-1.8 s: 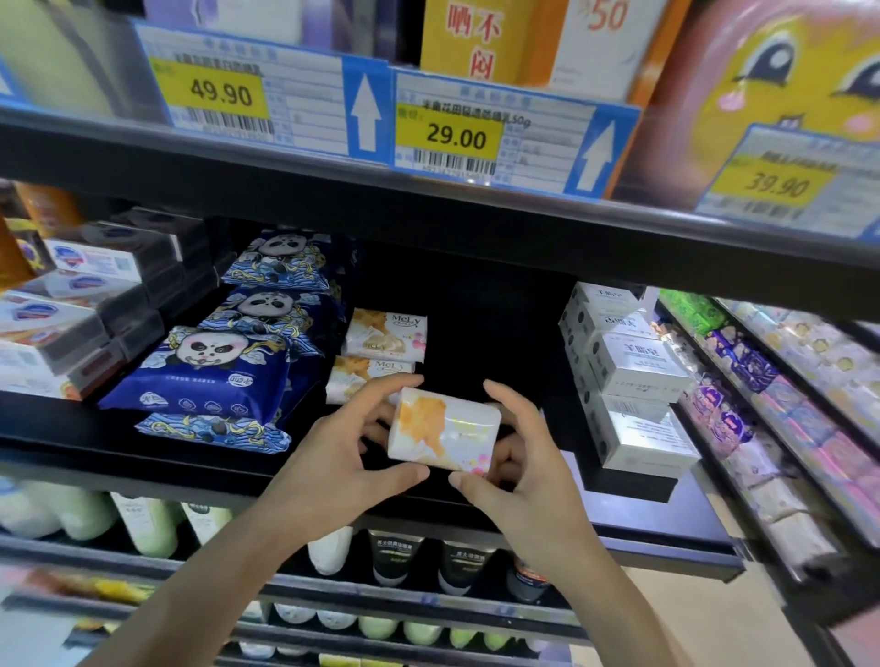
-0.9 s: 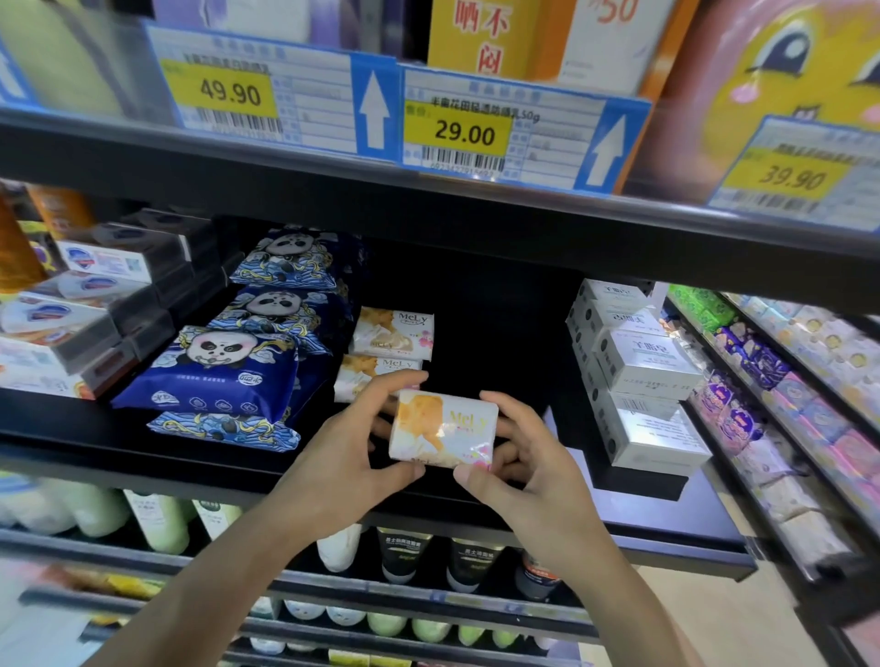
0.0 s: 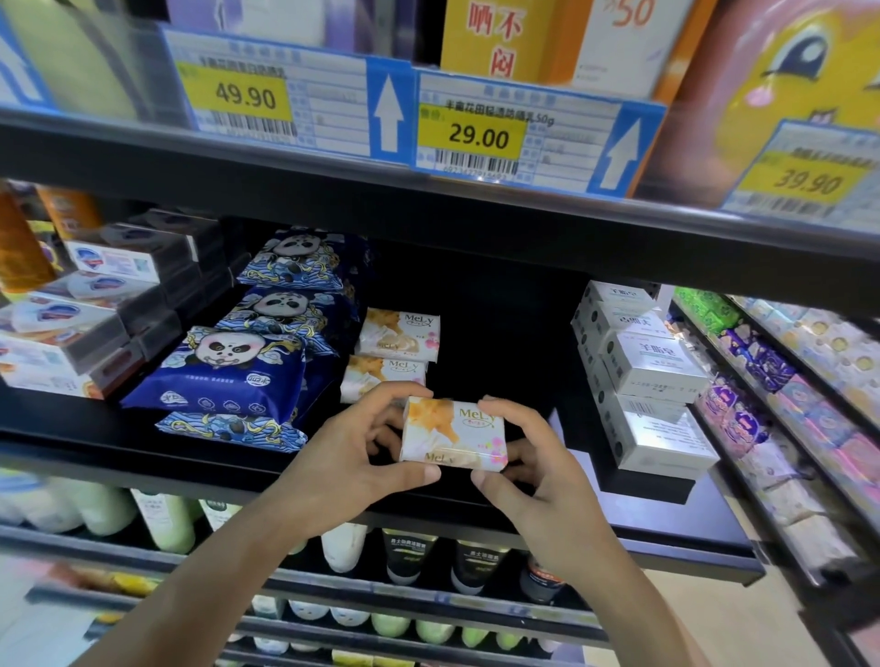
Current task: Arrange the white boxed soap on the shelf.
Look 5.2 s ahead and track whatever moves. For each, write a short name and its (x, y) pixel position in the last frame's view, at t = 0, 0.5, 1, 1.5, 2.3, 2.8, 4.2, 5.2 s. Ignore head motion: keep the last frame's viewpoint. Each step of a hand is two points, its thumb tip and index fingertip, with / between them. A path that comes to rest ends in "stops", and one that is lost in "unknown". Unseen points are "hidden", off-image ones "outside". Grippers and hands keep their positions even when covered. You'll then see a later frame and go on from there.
white and orange MeLy soap bar: (452, 435) (449, 432) (451, 431) (449, 433) (450, 435) (456, 418) (447, 423) (447, 405)
left hand: (435, 474)/(434, 396) (435, 466)/(435, 394) (440, 453)/(436, 414) (435, 445)/(440, 411) (433, 420)/(443, 412) (450, 456)/(427, 363) (435, 441)/(435, 421) (404, 393)/(410, 451)
right hand: (478, 476)/(483, 409) (475, 460)/(477, 412) (485, 447)/(474, 413) (468, 482)/(499, 385) (465, 478)/(477, 402) (474, 455)/(483, 397) (456, 469)/(466, 413) (459, 445)/(472, 378)

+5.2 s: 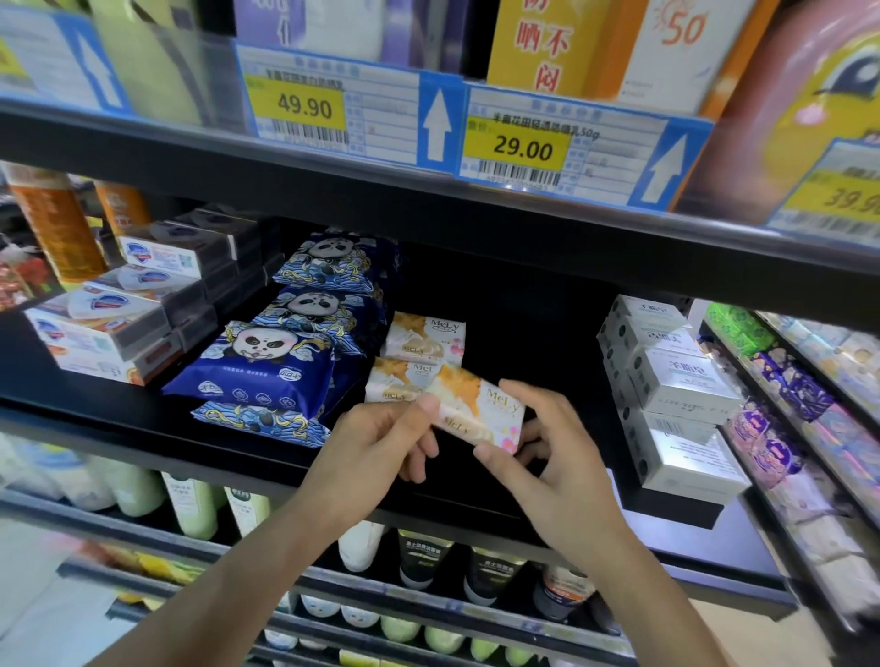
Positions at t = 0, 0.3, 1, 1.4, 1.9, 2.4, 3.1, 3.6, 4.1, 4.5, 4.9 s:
white and orange MeLy soap bar: (473, 410) (438, 360) (496, 302) (509, 320) (496, 315) (498, 315) (498, 315) hidden hidden hidden hidden
white and orange MeLy soap bar: (425, 338) (425, 338) (425, 338) (441, 342) (457, 346) (458, 347) (508, 300) (497, 302) (498, 298) stops
white and orange MeLy soap bar: (399, 381) (399, 381) (399, 381) (399, 381) (399, 381) (399, 381) (487, 399) (511, 347) (505, 339) (501, 342) (496, 344)
white and orange MeLy soap bar: hidden hidden hidden hidden hidden hidden (418, 348) (418, 348) (418, 348) (426, 345) (438, 336)
left hand: (431, 396)/(434, 454) (433, 423)/(426, 471) (453, 428)/(468, 400) (452, 358)/(467, 303) (434, 348)/(458, 307) (425, 378)/(433, 336) (458, 420)/(481, 398) (504, 348)/(506, 329) (490, 355)/(495, 321) (443, 408)/(425, 375) (438, 434)/(433, 406)
right hand: (481, 451)/(498, 385) (451, 389)/(464, 332) (507, 326)/(524, 289) (516, 330)/(534, 300) (509, 331)/(514, 308) (441, 375)/(446, 334) (514, 316)/(521, 302) (512, 301)/(514, 301) (521, 301)/(519, 290) (428, 356)/(418, 318) (446, 361)/(434, 318)

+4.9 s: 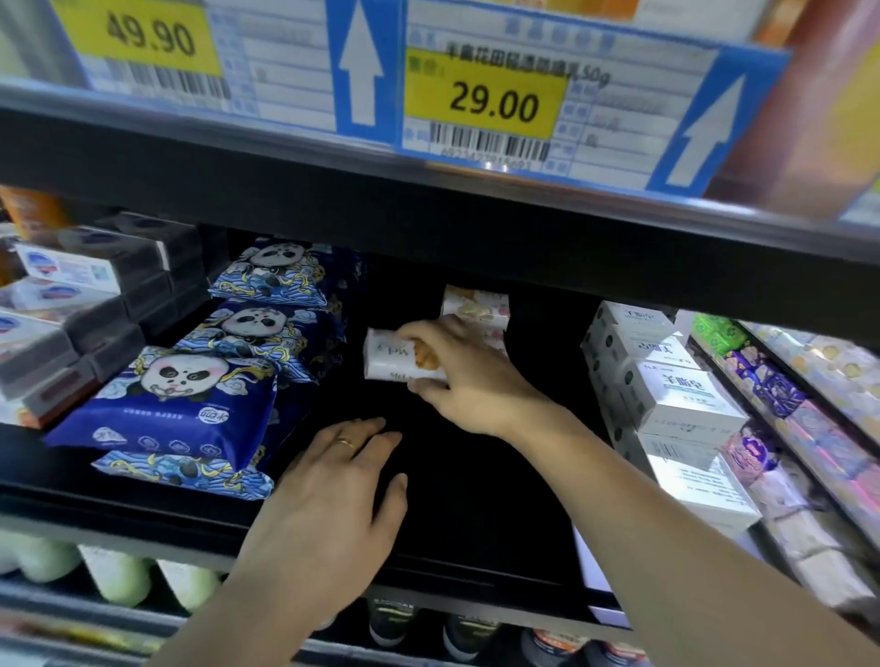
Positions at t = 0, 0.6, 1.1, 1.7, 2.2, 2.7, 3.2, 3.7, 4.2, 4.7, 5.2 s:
white and orange MeLy soap bar: (404, 355) (470, 331) (470, 331) (478, 333) stops
white soap box with Chinese lettering: (698, 487) (698, 487) (698, 487) (698, 487) (698, 487) (698, 487) (635, 513) (622, 492) (631, 490) (638, 498) (638, 506)
left hand: (404, 476)/(400, 437) (400, 477)/(404, 442) (400, 481)/(403, 455) (422, 476)/(423, 436) (540, 505)/(526, 454) (584, 538)/(539, 483) (580, 554)/(632, 462) (600, 525)/(610, 458) (589, 522)/(603, 455) (609, 526)/(605, 455) (613, 523)/(607, 475)
right hand: (415, 382)/(400, 333) (481, 356)/(469, 314) (469, 365)/(468, 308) (494, 466)/(494, 408) (610, 587)/(581, 541) (723, 551)/(741, 471) (672, 563)/(672, 497) (663, 541)/(665, 479) (664, 525)/(668, 479) (673, 537)/(672, 479) (660, 554)/(683, 439)

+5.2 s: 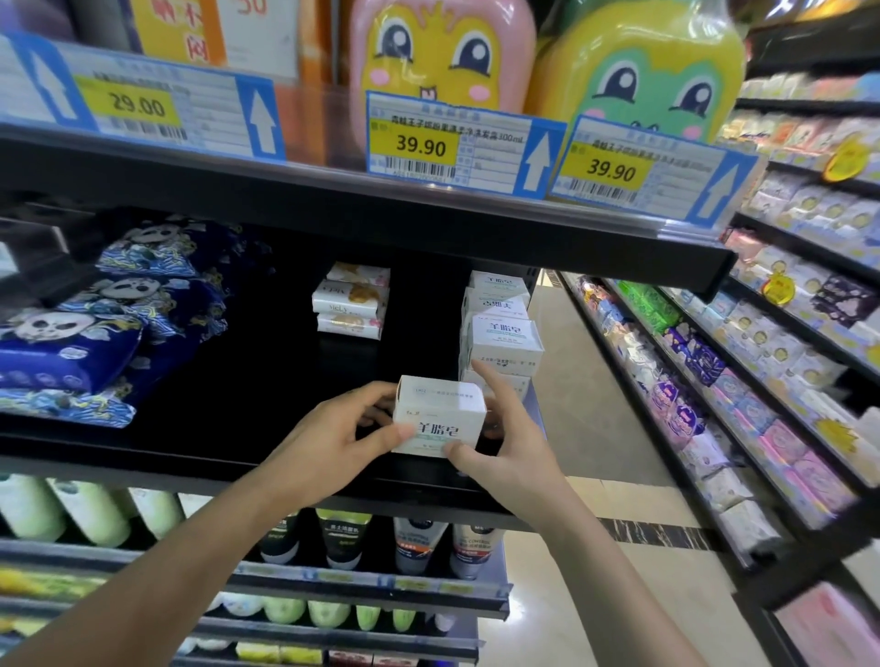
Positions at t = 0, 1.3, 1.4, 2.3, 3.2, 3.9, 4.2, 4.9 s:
white soap box with Chinese lettering: (439, 417) (432, 403) (430, 403) (428, 403) (429, 415) (428, 406) (433, 404) (404, 404)
left hand: (411, 427)/(417, 395) (406, 448)/(402, 348) (407, 447)/(401, 349) (410, 435)/(412, 372) (408, 408)/(406, 381) (406, 429)/(407, 370) (413, 428)/(410, 399) (377, 387)/(380, 379)
right hand: (451, 450)/(472, 362) (451, 443)/(462, 373) (447, 442)/(459, 374) (448, 418)/(453, 378) (445, 437)/(452, 389) (451, 430)/(456, 387) (456, 418)/(466, 393) (464, 407)/(468, 388)

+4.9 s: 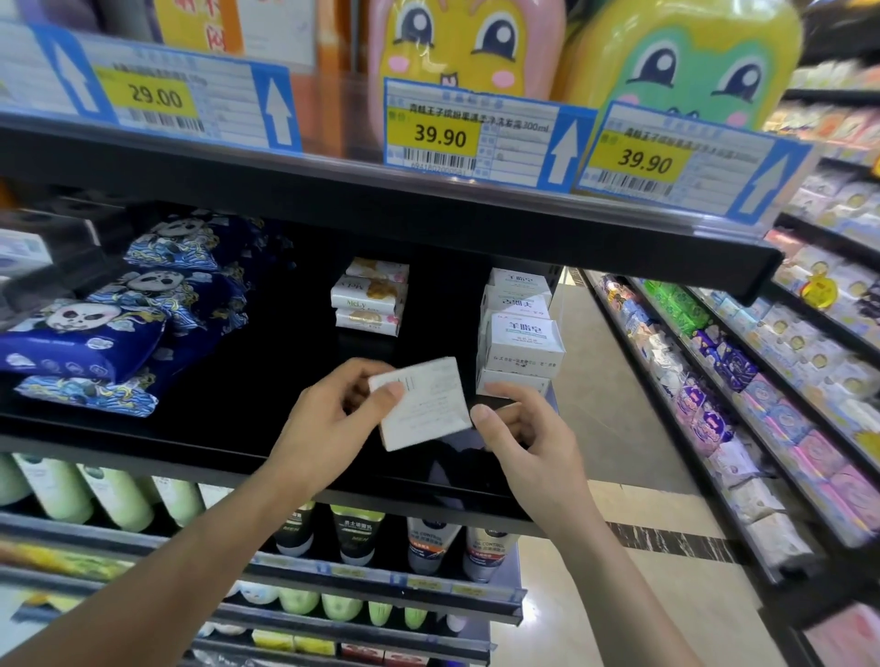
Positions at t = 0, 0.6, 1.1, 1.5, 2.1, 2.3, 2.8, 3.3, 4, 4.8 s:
white soap box with Chinese lettering: (419, 403) (337, 376) (341, 375) (334, 371) stops
white soap box with Chinese lettering: (524, 344) (524, 344) (524, 344) (524, 344) (520, 346) (516, 344) (430, 406) (432, 408) (431, 407) (426, 415)
left hand: (392, 385)/(396, 377) (317, 340)/(322, 357) (332, 353)/(317, 329) (374, 440)/(383, 431) (375, 437)/(386, 434) (370, 434)/(383, 434) (405, 438)/(407, 359) (400, 429)/(403, 376) (397, 432)/(404, 378) (404, 451)/(399, 368)
right hand: (480, 408)/(485, 388) (479, 416)/(481, 398) (486, 410)/(485, 399) (518, 387)/(536, 318) (539, 384)/(537, 345) (534, 386)/(535, 337) (452, 428)/(443, 375) (454, 438)/(456, 389) (457, 437)/(460, 389) (454, 427)/(459, 386)

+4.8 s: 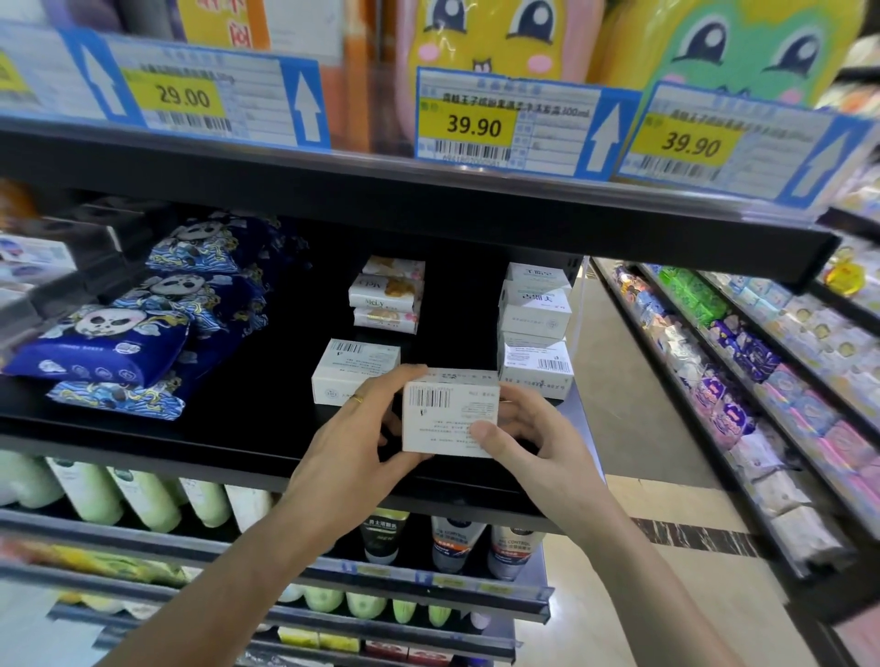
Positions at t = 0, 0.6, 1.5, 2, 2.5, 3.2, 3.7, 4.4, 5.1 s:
white soap box with Chinese lettering: (451, 414) (452, 409) (457, 405) (449, 417) (452, 408) (455, 405) (441, 411) (456, 405) (354, 346)
left hand: (429, 450)/(423, 367) (433, 456)/(428, 368) (422, 454)/(422, 360) (428, 461)/(433, 393) (430, 446)/(436, 403) (433, 434)/(437, 407) (425, 410)/(419, 415) (456, 465)/(433, 361) (339, 363)/(360, 316)
right hand: (479, 426)/(483, 384) (473, 458)/(504, 350) (477, 448)/(489, 395) (473, 439)/(478, 403) (466, 441)/(480, 385) (478, 430)/(490, 393) (470, 422)/(466, 397) (464, 434)/(494, 417) (497, 404)/(494, 413)

